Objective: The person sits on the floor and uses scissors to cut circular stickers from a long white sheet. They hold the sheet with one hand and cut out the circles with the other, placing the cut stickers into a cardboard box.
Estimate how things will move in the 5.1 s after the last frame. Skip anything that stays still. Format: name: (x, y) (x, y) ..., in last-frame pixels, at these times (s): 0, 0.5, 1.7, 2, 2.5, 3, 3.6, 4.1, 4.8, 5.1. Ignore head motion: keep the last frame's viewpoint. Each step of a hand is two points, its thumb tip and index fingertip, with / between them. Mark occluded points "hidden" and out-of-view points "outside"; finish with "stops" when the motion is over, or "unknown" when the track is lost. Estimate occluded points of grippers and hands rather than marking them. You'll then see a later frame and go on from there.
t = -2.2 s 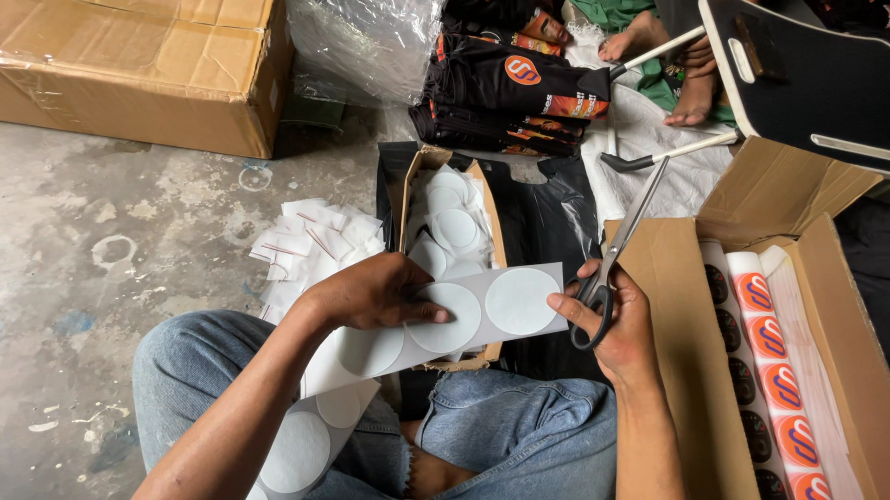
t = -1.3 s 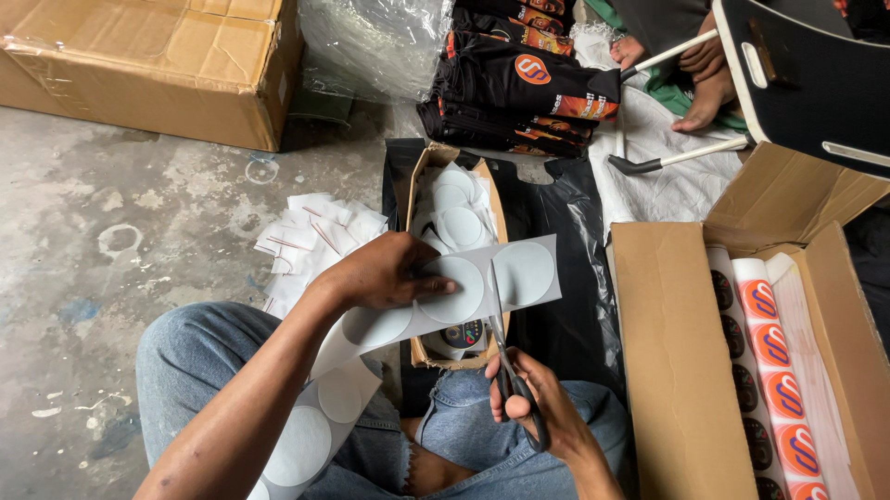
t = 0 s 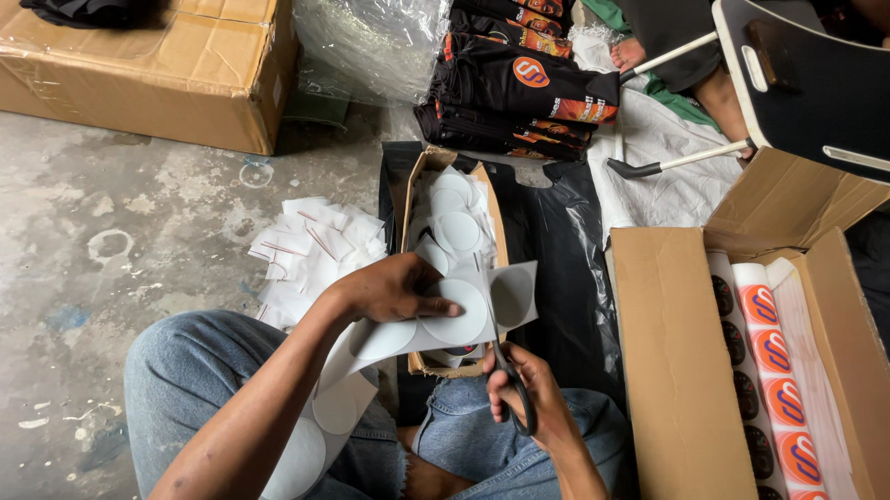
black-handled scissors: (499, 350) (570, 291) (606, 311) (497, 399) (483, 379) (486, 376) (497, 351) (592, 302) (593, 305) (502, 388)
white strip of round stickers: (407, 325) (433, 335) (438, 306) (436, 287) (444, 304) (413, 313) (412, 314) (483, 305) (490, 304) (483, 253)
left hand: (461, 314)/(414, 309) (454, 340)/(426, 335) (432, 307)/(417, 303) (433, 293)/(423, 286) (449, 313)/(401, 297) (446, 308)/(408, 298) (444, 314)/(415, 309) (450, 312)/(435, 314) (454, 300)/(440, 316) (449, 252)/(432, 274)
right hand: (486, 379)/(487, 375) (512, 320)/(541, 301) (574, 330)/(582, 308) (517, 452)/(479, 416) (498, 418)/(466, 391) (469, 402)/(477, 400) (479, 371)/(479, 353) (530, 321)/(562, 308) (542, 324)/(562, 309) (503, 421)/(475, 393)

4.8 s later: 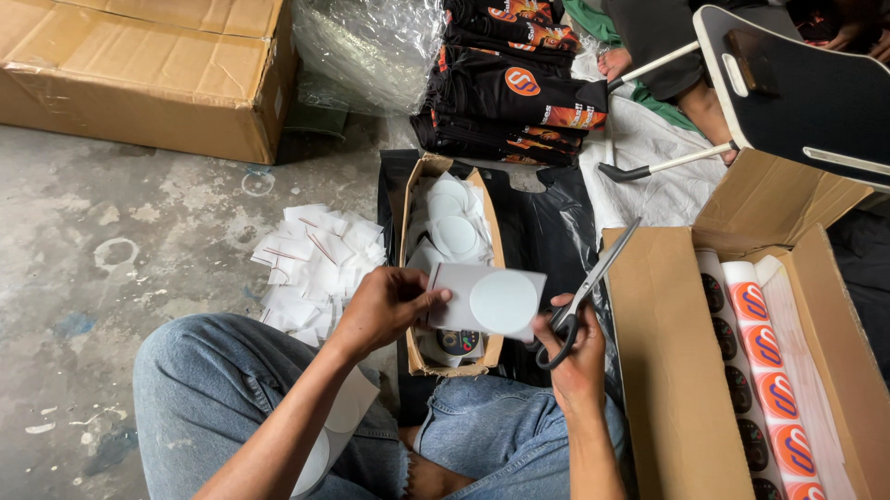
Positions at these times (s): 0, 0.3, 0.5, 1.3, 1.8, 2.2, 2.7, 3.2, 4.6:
black-handled scissors: (581, 294) (500, 377) (482, 352) (472, 343) (554, 376) (516, 487) stops
white strip of round stickers: (485, 300) (478, 250) (497, 275) (452, 280) hidden hidden hidden hidden hidden
white strip of round stickers: (324, 444) (324, 444) (324, 444) (324, 444) (259, 492) (312, 458) outside (341, 437) (314, 395)
left hand: (450, 295)/(438, 311) (445, 250)/(430, 271) (466, 275)/(459, 290) (454, 278)/(441, 291) (360, 382)/(334, 365) (386, 361)/(389, 361) (395, 428)/(391, 399) outside (33, 496)/outside
right hand: (536, 319)/(555, 304) (500, 411)/(473, 388) (489, 390)/(459, 369) (444, 358)/(457, 357) (535, 397)/(558, 393) unknown

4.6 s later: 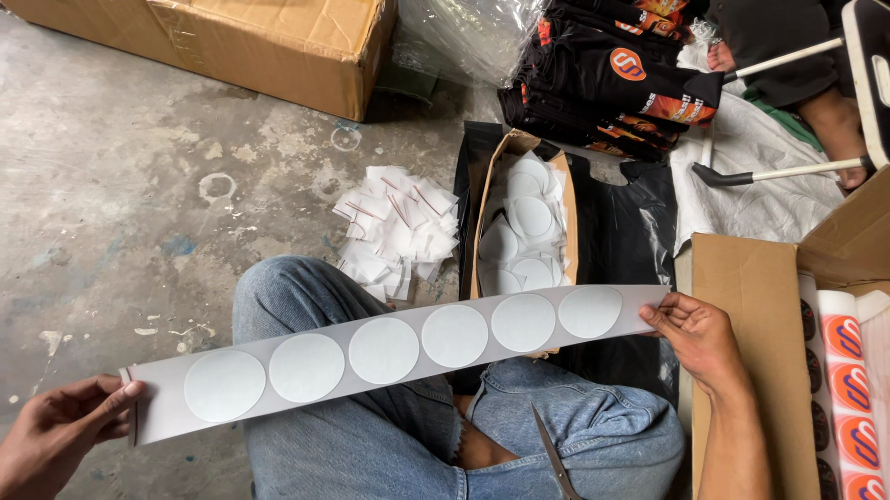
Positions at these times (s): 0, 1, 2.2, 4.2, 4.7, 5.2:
black-handled scissors: (558, 464) (558, 464) (558, 464) hidden (553, 416) (496, 324)
white strip of round stickers: (400, 346) (345, 359) (317, 361) (424, 310) (377, 293) (346, 291)
left hand: (132, 389)/(139, 399) (80, 387)/(82, 389) (55, 385)/(60, 384) (470, 270)/(446, 293) (425, 239)/(398, 268) (409, 236)/(369, 262)
right hand: (644, 312)/(652, 309) (563, 324)/(563, 320) (561, 329)/(564, 321) unknown

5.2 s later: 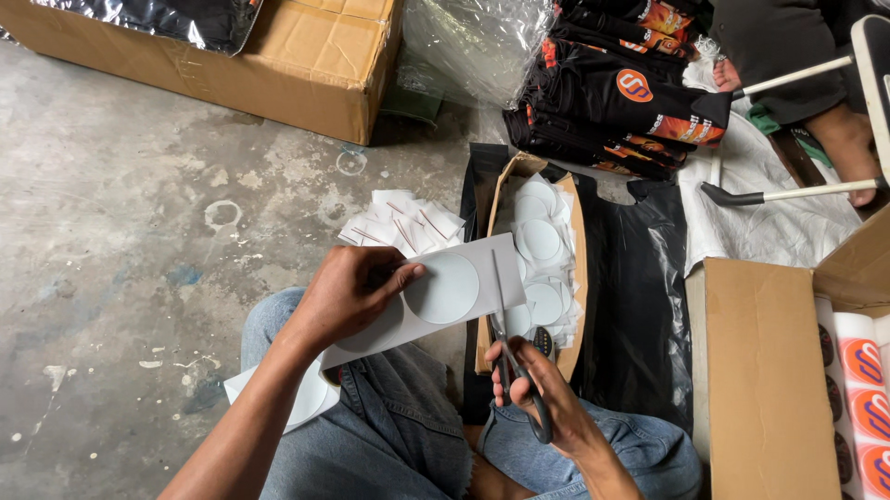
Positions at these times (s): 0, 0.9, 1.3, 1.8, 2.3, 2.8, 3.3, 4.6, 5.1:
black-handled scissors: (509, 353) (489, 336) (481, 300) (613, 299) (618, 302) (621, 298) (573, 411) (546, 381) (546, 373)
white strip of round stickers: (362, 333) (341, 338) (330, 332) (401, 369) (407, 373) (413, 369) (418, 337) (414, 348) (403, 348)
left hand: (421, 267)/(381, 293) (401, 275)/(383, 296) (385, 258)/(350, 286) (496, 331)/(456, 332) (492, 337)/(448, 339) (483, 324)/(458, 338) (491, 274)/(448, 294) (520, 297)/(483, 312) (528, 306)/(496, 318)
right hand: (521, 382)/(484, 362) (470, 357)/(471, 354) (469, 326)/(469, 320) (564, 337)/(581, 310) (571, 342)/(589, 314) (566, 331)/(590, 306) (578, 449)/(547, 422) (532, 411)/(533, 407) (532, 399)/(531, 392)

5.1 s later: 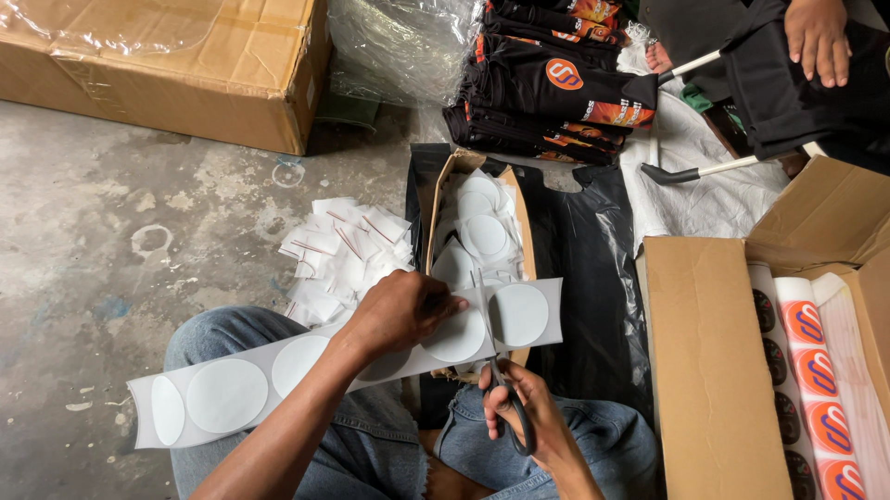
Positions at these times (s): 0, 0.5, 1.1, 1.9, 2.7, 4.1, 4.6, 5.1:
black-handled scissors: (496, 369) (532, 319) (593, 308) (497, 407) (501, 396) (601, 313) (544, 418) (510, 389)
white strip of round stickers: (341, 361) (312, 379) (335, 391) (340, 373) (337, 373) (392, 367) (388, 335) (403, 343)
left hand: (466, 305)/(436, 320) (477, 342)/(440, 343) (437, 350)/(415, 357) (453, 320)/(428, 325) (454, 319)/(426, 325) (441, 340)/(423, 346) (443, 304)/(428, 309) (464, 314)/(428, 318)
right hand: (483, 397)/(481, 390) (487, 359)/(506, 336) (543, 341)/(568, 317) (492, 451)/(477, 427) (487, 432)/(487, 424) (543, 337)/(572, 321) (562, 464)/(524, 436) (520, 432)/(488, 409)

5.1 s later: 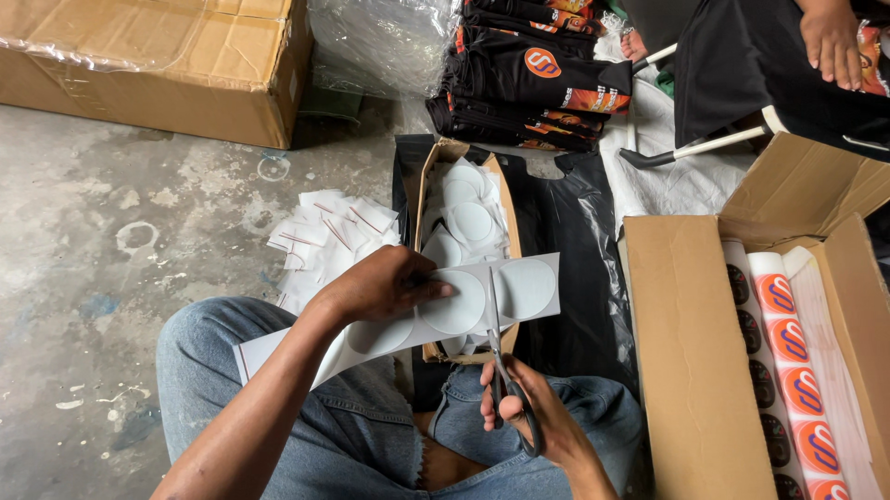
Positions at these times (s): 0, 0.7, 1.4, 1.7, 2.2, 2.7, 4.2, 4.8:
black-handled scissors: (501, 364) (500, 365) (548, 290) (590, 289) (602, 289) (523, 393) (497, 341) (591, 286)
white strip of round stickers: (396, 325) (370, 335) (390, 352) (448, 333) (449, 327) (442, 288) (410, 305) (461, 329)
left hand: (454, 295)/(419, 301) (454, 302)/(427, 309) (466, 325)/(443, 329) (454, 325)/(432, 329) (458, 313)/(430, 319) (454, 270)/(435, 280) (459, 283)/(435, 293) (444, 328)/(427, 328)
right hand: (511, 402)/(481, 386) (489, 393)/(486, 388) (500, 321)/(526, 304) (540, 321)/(569, 301) (546, 317)/(577, 301) (520, 427)/(503, 406) (482, 362)/(485, 359) (543, 319)/(571, 300)

